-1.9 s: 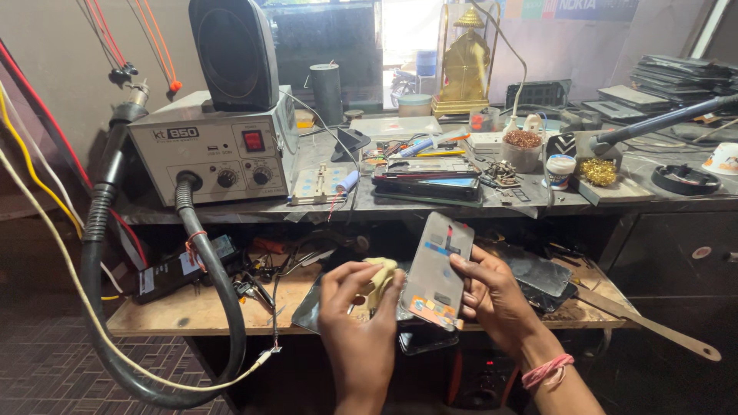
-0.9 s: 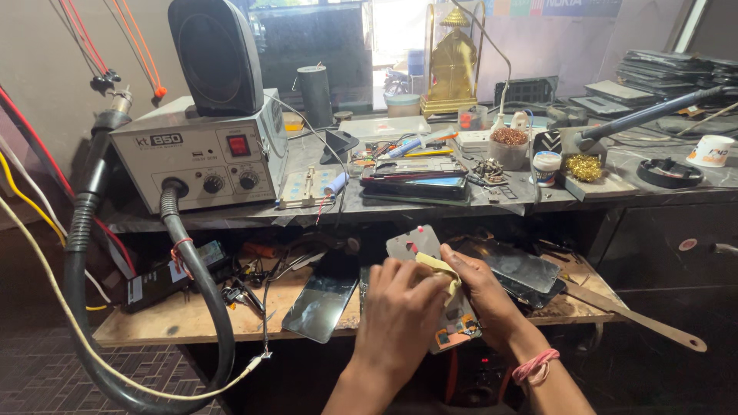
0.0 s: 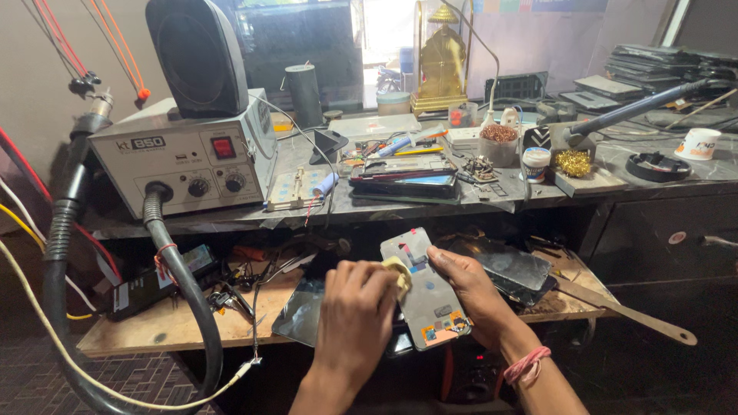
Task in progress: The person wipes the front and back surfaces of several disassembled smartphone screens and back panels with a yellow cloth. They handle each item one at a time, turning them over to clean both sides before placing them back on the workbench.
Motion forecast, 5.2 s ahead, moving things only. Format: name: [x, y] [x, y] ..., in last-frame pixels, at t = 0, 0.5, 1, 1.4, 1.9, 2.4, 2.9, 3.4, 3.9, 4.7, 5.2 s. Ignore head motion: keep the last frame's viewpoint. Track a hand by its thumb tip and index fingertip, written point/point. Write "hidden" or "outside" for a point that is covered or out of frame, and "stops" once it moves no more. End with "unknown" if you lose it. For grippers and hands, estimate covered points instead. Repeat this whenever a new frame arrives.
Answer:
yellow cloth: [398, 274] [433, 304] [362, 299] [360, 296] [302, 325] [322, 312] [330, 299] [326, 293] [353, 291] [425, 251] [462, 290]
phone screen with silver back: [424, 288] [415, 285] [405, 283] [383, 271] [309, 288] [318, 283] [296, 293] stops
cracked phone screen with copper back: hidden [373, 289] [373, 289] [373, 289] [373, 289] [373, 289] [373, 289] [369, 289] [411, 284] [418, 302] [440, 298]
left hand: [398, 291]/[394, 282] [437, 325]/[434, 313] [352, 286]/[364, 285] [385, 280]/[378, 289] [311, 314]/[305, 300] [334, 302]/[320, 299] [348, 283]/[331, 299] [360, 284]/[342, 303] [391, 280]/[389, 293] [427, 253]/[431, 241] [454, 298]/[462, 289]
right hand: [432, 250]/[409, 266] [435, 248]/[412, 258] [428, 257]/[415, 265] [433, 248]/[415, 259] [439, 248]/[414, 248] [436, 248]/[413, 249] [436, 249]/[413, 250] [434, 250]/[412, 251] [430, 248]/[427, 267] [451, 242]/[425, 251] [474, 226]/[421, 227]

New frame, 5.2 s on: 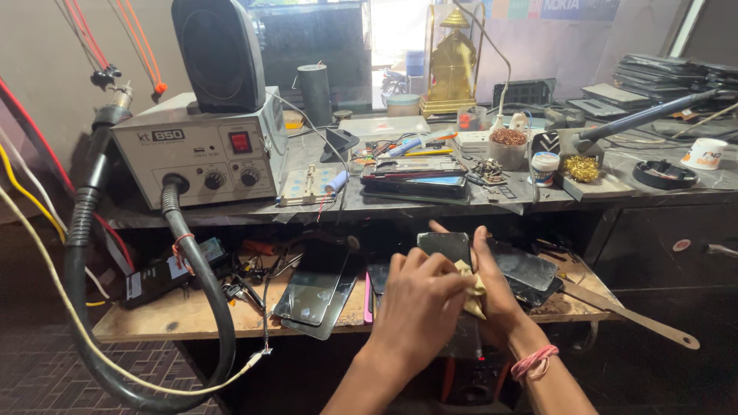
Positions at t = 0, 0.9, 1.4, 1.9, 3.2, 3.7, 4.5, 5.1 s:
yellow cloth: [470, 288] [478, 333] [437, 255] [464, 296] [451, 254] [477, 347] [324, 261] [448, 268]
cracked phone screen with copper back: [452, 293] [456, 288] [458, 297] [453, 283] [462, 300] [453, 290] [402, 257] [399, 260]
left hand: [462, 296]/[470, 287] [474, 343]/[480, 331] [437, 261]/[444, 248] [458, 321]/[474, 288] [454, 286]/[443, 239] [464, 364]/[467, 320] [345, 263]/[344, 258] [442, 292]/[434, 254]
right hand: [484, 226]/[430, 225] [477, 229]/[432, 228] [472, 233]/[430, 244] [482, 230]/[432, 241] [472, 235]/[432, 245] [476, 233]/[427, 246] [445, 249]/[440, 262] [458, 243]/[437, 257]

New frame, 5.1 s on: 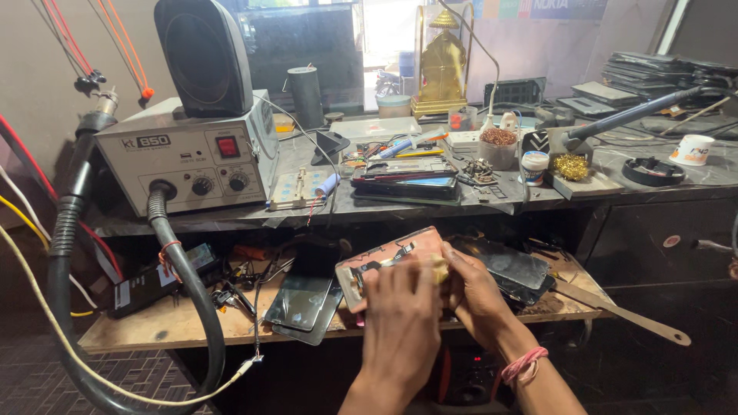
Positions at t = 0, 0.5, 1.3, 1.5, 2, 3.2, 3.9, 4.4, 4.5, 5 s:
yellow cloth: [438, 270] [432, 235] [383, 267] [372, 268] [397, 281] [404, 283] [287, 278] [280, 290] [279, 292] [339, 277]
cracked phone screen with copper back: [390, 263] [434, 267] [411, 282] [408, 281] [413, 270] [422, 267] [341, 286] [316, 286] [315, 287] [279, 317]
left hand: [433, 295]/[424, 256] [423, 250]/[428, 231] [377, 273]/[371, 271] [360, 269]/[363, 264] [398, 301]/[397, 283] [412, 320]/[407, 290] [309, 286]/[299, 268] [293, 291]/[281, 280] [286, 297]/[279, 278] [340, 285]/[344, 264]
right hand: [448, 245]/[428, 259] [452, 236]/[429, 266] [450, 239]/[427, 263] [451, 238]/[428, 261] [455, 237]/[426, 258] [448, 244]/[425, 251] [462, 233]/[433, 238] [460, 235]/[433, 240] [460, 234]/[432, 240] [406, 271]/[408, 258]

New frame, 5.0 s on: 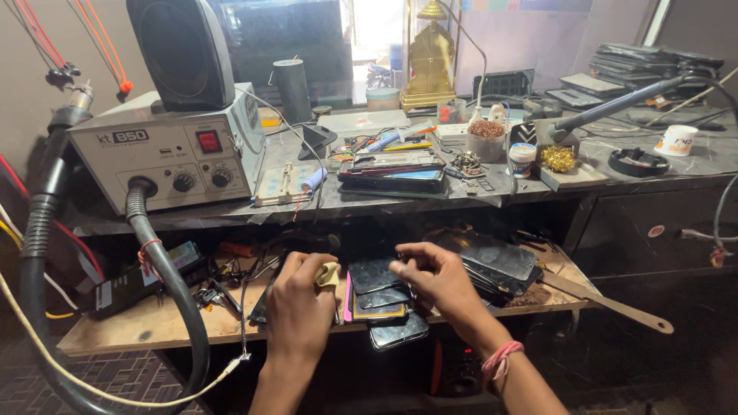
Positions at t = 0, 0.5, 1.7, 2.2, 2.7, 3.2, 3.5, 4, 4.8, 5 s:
yellow cloth: [326, 276] [322, 285] [333, 281] [301, 277] [308, 269] [342, 246] [370, 250] [419, 260] [410, 261] [411, 265]
black phone screen with orange flex cable: [374, 272] [377, 274] [382, 279] [371, 274] [372, 260] [390, 263] [396, 264] [380, 258] [381, 260] [381, 264]
left hand: [328, 283]/[331, 263] [341, 287]/[334, 274] [342, 261]/[345, 262] [279, 256]/[291, 255] [325, 251]/[332, 254] [345, 260]/[351, 247] [372, 272]/[380, 258] [428, 302]/[431, 273] [418, 306]/[421, 281] [396, 289]/[411, 271]
right hand: [395, 268]/[396, 255] [388, 282]/[397, 257] [411, 274]/[409, 250] [420, 259]/[420, 238] [411, 259]/[404, 243] [426, 249]/[412, 251] [426, 246]/[412, 246] [437, 238]/[417, 247] stops

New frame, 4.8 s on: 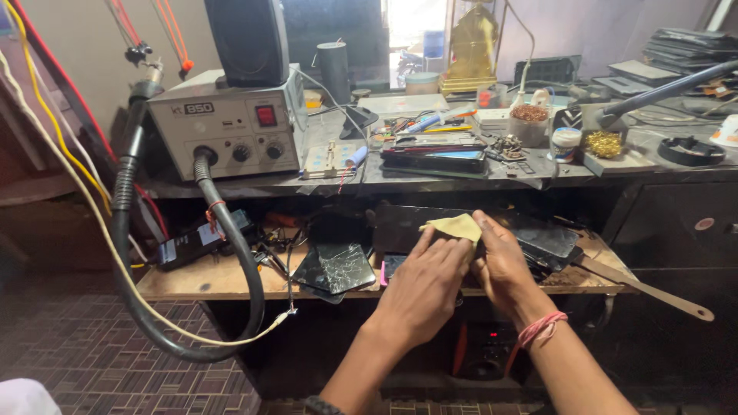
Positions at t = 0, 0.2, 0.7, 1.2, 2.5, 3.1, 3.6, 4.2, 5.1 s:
yellow cloth: [455, 228] [456, 232] [457, 230] [411, 228] [419, 216] [468, 237] [463, 225] [430, 200] [385, 203]
black phone screen with orange flex cable: [422, 231] [422, 234] [426, 233] [437, 234] [436, 235] [426, 235] [439, 228] [425, 217] [422, 222]
left hand: [461, 270]/[465, 248] [439, 254]/[455, 238] [472, 272]/[463, 257] [461, 264]/[418, 242] [451, 248]/[422, 230] [476, 287]/[477, 249] [425, 233]/[443, 219] [409, 202]/[416, 178] [444, 251]/[404, 215]
right hand: [480, 214]/[460, 219] [482, 215]/[460, 222] [486, 213]/[466, 217] [488, 215]/[463, 219] [486, 216]/[462, 219] [487, 217]/[460, 215] [496, 204]/[454, 214] [468, 220]/[450, 229] [469, 221]/[455, 230]

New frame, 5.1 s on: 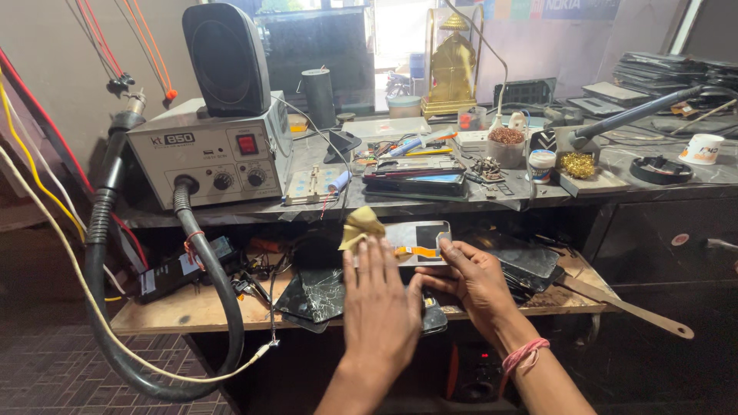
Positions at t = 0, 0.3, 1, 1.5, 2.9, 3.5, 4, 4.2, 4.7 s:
yellow cloth: [361, 227] [391, 225] [355, 250] [317, 272] hidden hidden hidden hidden [358, 284]
black phone screen with orange flex cable: [399, 244] [399, 245] [401, 252] [382, 243] [341, 268] [323, 291] [302, 294] [293, 295] [293, 295]
scratched black phone screen: [391, 282] [391, 282] [391, 282] [391, 282] [391, 282] [391, 282] [391, 282] [395, 282] [391, 261]
left hand: [420, 274]/[380, 238] [429, 272]/[406, 233] [358, 267]/[361, 252] [340, 267]/[336, 248] [314, 246]/[326, 272] [312, 257]/[298, 268] [335, 246]/[321, 242] [400, 266]/[355, 280] [370, 242]/[365, 264]
right hand: [445, 242]/[432, 251] [444, 241]/[433, 249] [456, 234]/[436, 248] [430, 260]/[429, 236] [445, 246]/[426, 245] stops

